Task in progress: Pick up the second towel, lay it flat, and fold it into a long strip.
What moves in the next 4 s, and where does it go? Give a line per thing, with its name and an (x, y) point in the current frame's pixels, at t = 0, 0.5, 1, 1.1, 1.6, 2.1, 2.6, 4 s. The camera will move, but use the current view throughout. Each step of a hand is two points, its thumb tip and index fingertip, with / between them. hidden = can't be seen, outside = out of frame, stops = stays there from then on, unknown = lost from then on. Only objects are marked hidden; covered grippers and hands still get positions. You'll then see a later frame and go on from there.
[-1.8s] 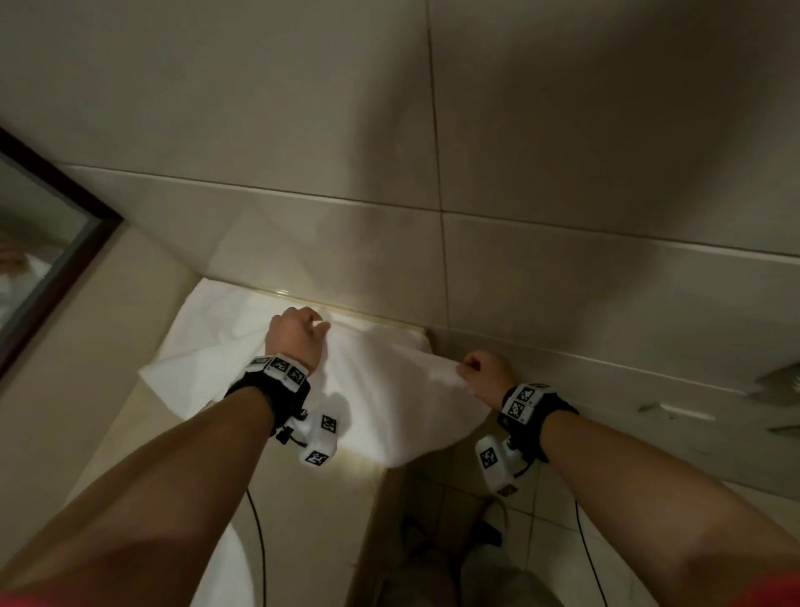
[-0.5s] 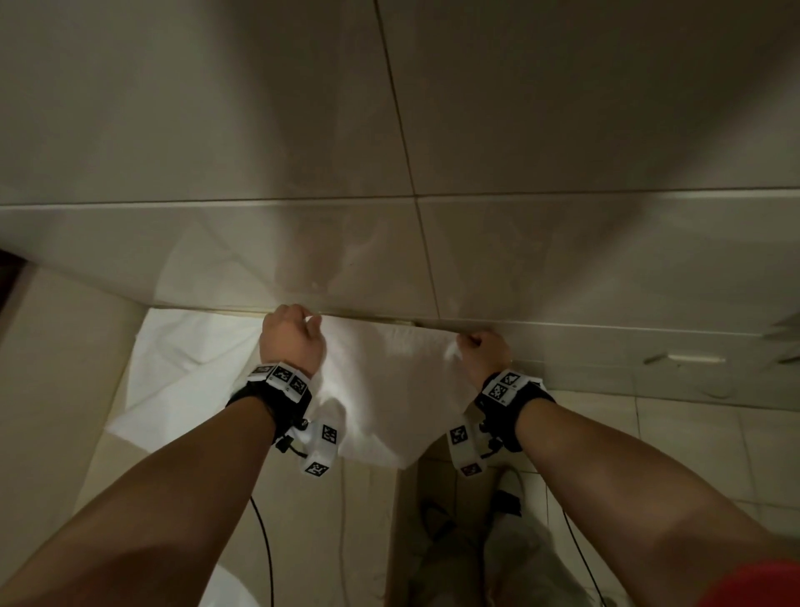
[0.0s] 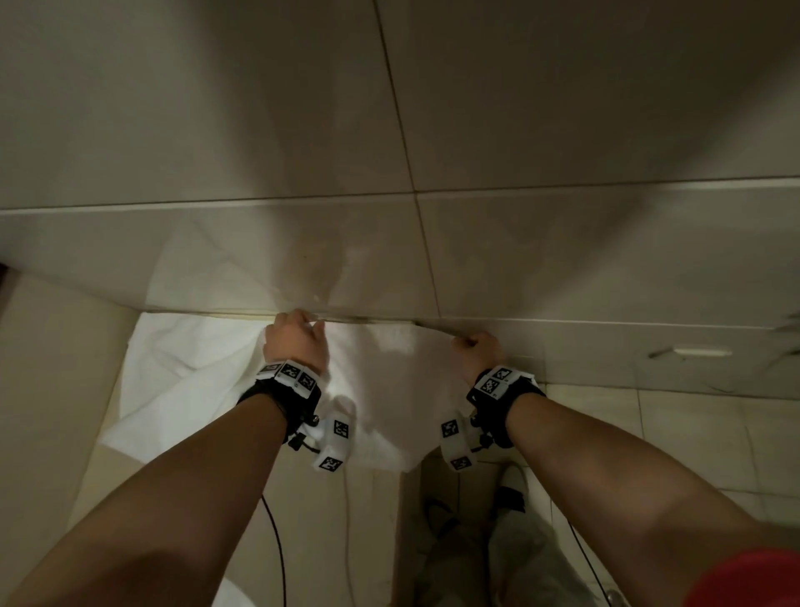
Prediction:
white towel: (312, 386) (287, 390) (280, 390) (278, 390) (287, 383) (286, 386) (252, 400) (230, 391)
left hand: (319, 322)/(310, 321) (348, 355)/(326, 350) (349, 353)/(316, 331) (343, 354)/(310, 329) (316, 390)/(304, 385) (309, 387)/(301, 385) (234, 434)/(234, 421) (117, 454)/(109, 430)
right hand: (455, 337)/(457, 347) (402, 347)/(413, 352) (410, 332)/(415, 342) (423, 347)/(421, 357) (427, 424)/(433, 430) (440, 416)/(445, 413) (392, 376)/(392, 384) (229, 382)/(238, 367)

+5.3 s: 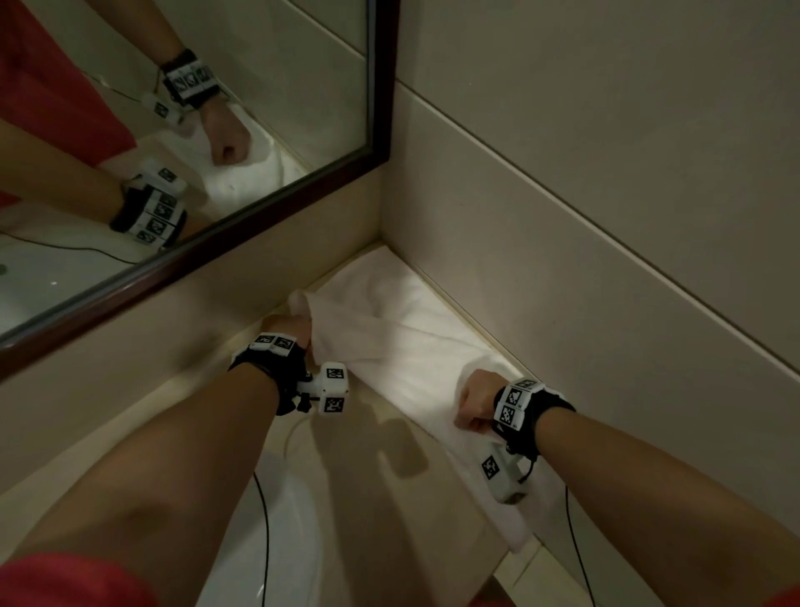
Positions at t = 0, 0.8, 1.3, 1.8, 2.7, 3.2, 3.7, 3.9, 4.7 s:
white towel: (422, 373) (420, 370) (412, 363) (420, 362) (421, 360) (419, 357) (423, 360) (424, 364) (432, 370)
left hand: (310, 327)/(300, 328) (317, 315)/(305, 301) (308, 307)/(301, 306) (316, 287)/(310, 302) (310, 293)/(305, 303) (304, 295)/(299, 307) (305, 295)/(296, 305) (310, 294)/(292, 302) (389, 297)/(393, 290)
right hand: (460, 428)/(468, 424) (360, 371)/(349, 340) (376, 282)/(373, 282) (390, 270)/(384, 271) (406, 259)/(396, 257) (396, 260)/(392, 259) (391, 259)/(393, 258) (393, 272)/(394, 259) (492, 358)/(479, 339)

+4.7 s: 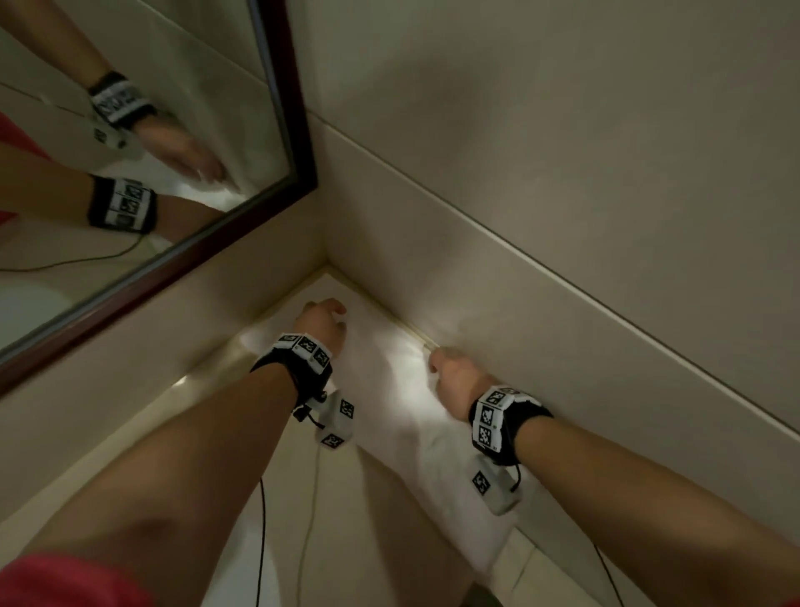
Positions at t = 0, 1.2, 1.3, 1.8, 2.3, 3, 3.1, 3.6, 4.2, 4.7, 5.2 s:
white towel: (388, 394) (396, 400) (396, 399) (388, 394) (384, 391) (378, 380) (381, 381) (379, 383) (381, 386) stops
left hand: (338, 324)/(342, 315) (372, 312)/(372, 306) (375, 315)/(372, 305) (325, 316)/(314, 303) (272, 336)/(246, 350) (257, 330)/(260, 350) (252, 330)/(254, 346) (250, 324)/(259, 347) (296, 353)/(296, 363) (316, 343)/(309, 355) (303, 352)/(300, 364)
right hand: (445, 376)/(432, 357) (449, 373)/(441, 362) (447, 378)/(441, 366) (411, 372)/(404, 349) (397, 379)/(386, 358) (362, 328)/(360, 318) (364, 325)/(361, 313) (336, 339)/(329, 324) (313, 393)/(318, 377) (321, 393)/(326, 379) (321, 394)/(323, 382)

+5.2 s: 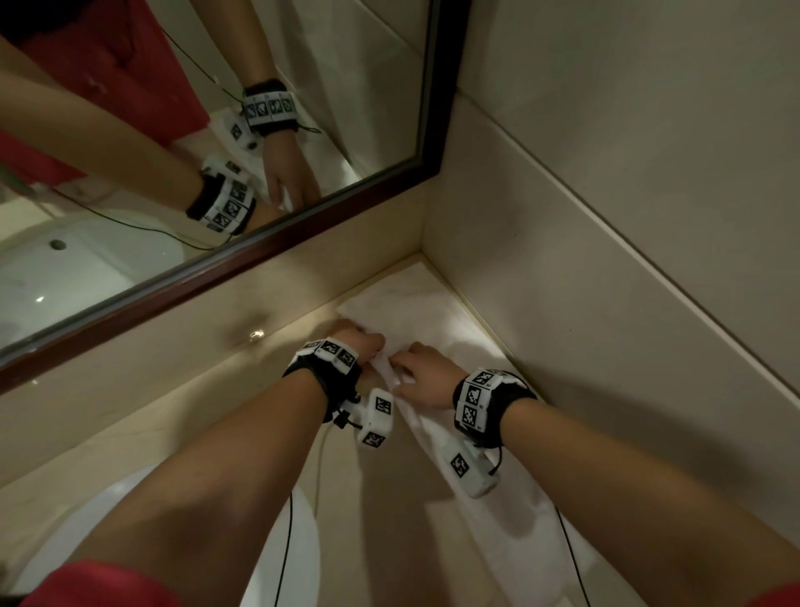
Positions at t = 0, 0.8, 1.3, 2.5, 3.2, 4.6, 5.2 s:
white towel: (460, 400) (442, 412) (445, 406) (436, 402) (446, 419) (433, 453) (427, 441)
left hand: (384, 344)/(378, 355) (347, 353)/(342, 351) (336, 320)/(325, 318) (319, 311)/(317, 321) (396, 359)/(399, 365) (390, 425)/(392, 420) (356, 460)/(353, 460)
right hand: (393, 390)/(396, 377) (443, 372)/(446, 358) (459, 361)/(455, 328) (392, 317)/(395, 281) (466, 428)/(456, 427) (490, 526)/(483, 523) (478, 408)/(477, 391)

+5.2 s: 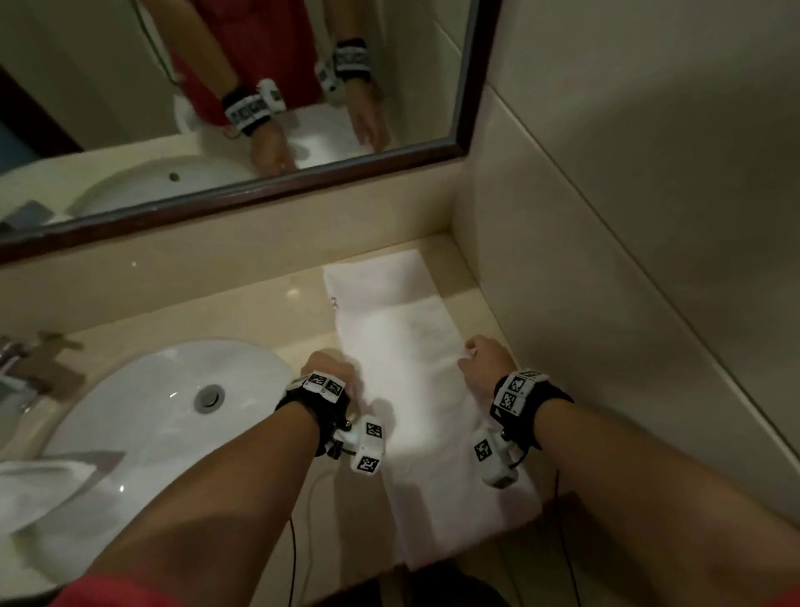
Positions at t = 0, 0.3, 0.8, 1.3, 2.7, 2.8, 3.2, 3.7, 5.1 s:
white towel: (412, 375) (409, 374) (413, 376) (418, 380) (406, 363) (404, 366) (409, 376) (416, 409) (427, 416)
left hand: (350, 373)/(348, 374) (353, 375)/(351, 382) (359, 380)/(357, 383) (350, 376)/(348, 367) (344, 292)/(327, 277) (347, 292)/(327, 279) (338, 334)/(338, 322) (360, 428)/(369, 416) (426, 575)/(420, 588)
right hand: (462, 359)/(467, 349) (459, 348)/(467, 347) (459, 349)/(466, 352) (467, 338)/(460, 338) (419, 278)/(421, 255) (414, 280)/(418, 256) (426, 309)/(434, 278) (482, 405)/(489, 372) (520, 525)/(521, 537)

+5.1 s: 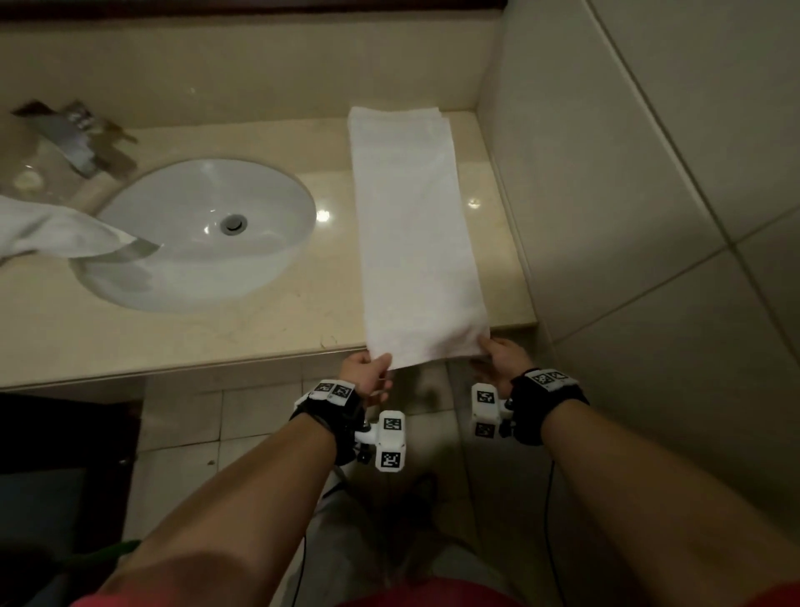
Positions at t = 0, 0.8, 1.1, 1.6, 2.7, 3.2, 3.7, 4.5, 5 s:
white towel: (416, 228) (421, 236) (420, 234) (419, 233) (408, 216) (408, 217) (407, 214) stops
left hand: (389, 355)/(383, 363) (390, 364)/(375, 356) (386, 365)/(378, 358) (385, 378)/(383, 358) (385, 311)/(382, 317) (381, 323)/(382, 320) (376, 318)/(383, 320) (380, 341)/(384, 318) (387, 329)/(385, 316)
right hand: (477, 338)/(475, 345) (493, 346)/(499, 344) (494, 344)/(493, 344) (501, 344)/(495, 339) (483, 302)/(490, 297) (484, 303)/(483, 302) (486, 310)/(476, 313) (478, 342)/(473, 312) (464, 340)/(455, 309)

